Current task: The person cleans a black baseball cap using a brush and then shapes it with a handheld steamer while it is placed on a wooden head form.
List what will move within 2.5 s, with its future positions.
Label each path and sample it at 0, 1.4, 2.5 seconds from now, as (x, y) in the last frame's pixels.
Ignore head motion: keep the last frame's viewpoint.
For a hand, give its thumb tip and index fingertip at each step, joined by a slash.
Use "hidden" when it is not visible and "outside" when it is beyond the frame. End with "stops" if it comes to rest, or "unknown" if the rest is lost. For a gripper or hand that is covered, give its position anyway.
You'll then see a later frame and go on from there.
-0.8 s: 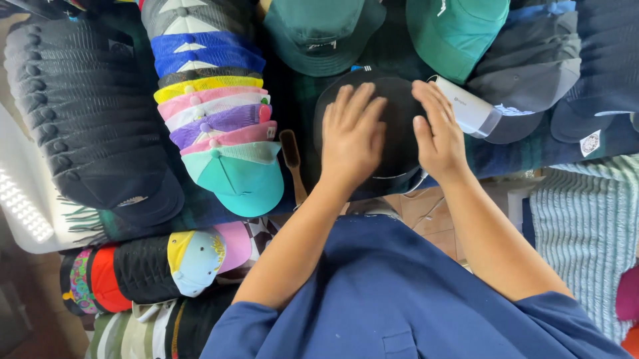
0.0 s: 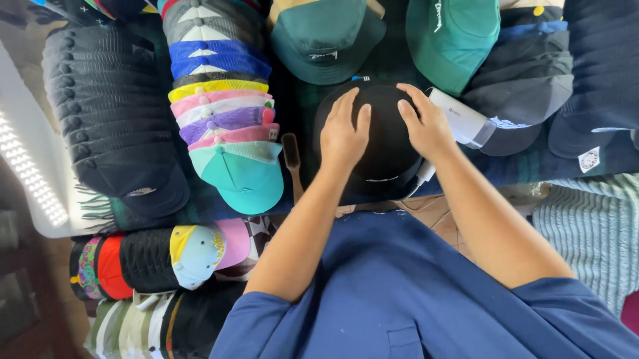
left hand: (366, 108)/(358, 90) (331, 118)/(345, 100) (331, 151)/(324, 129)
right hand: (401, 103)/(398, 87) (412, 110)/(399, 91) (411, 139)/(412, 120)

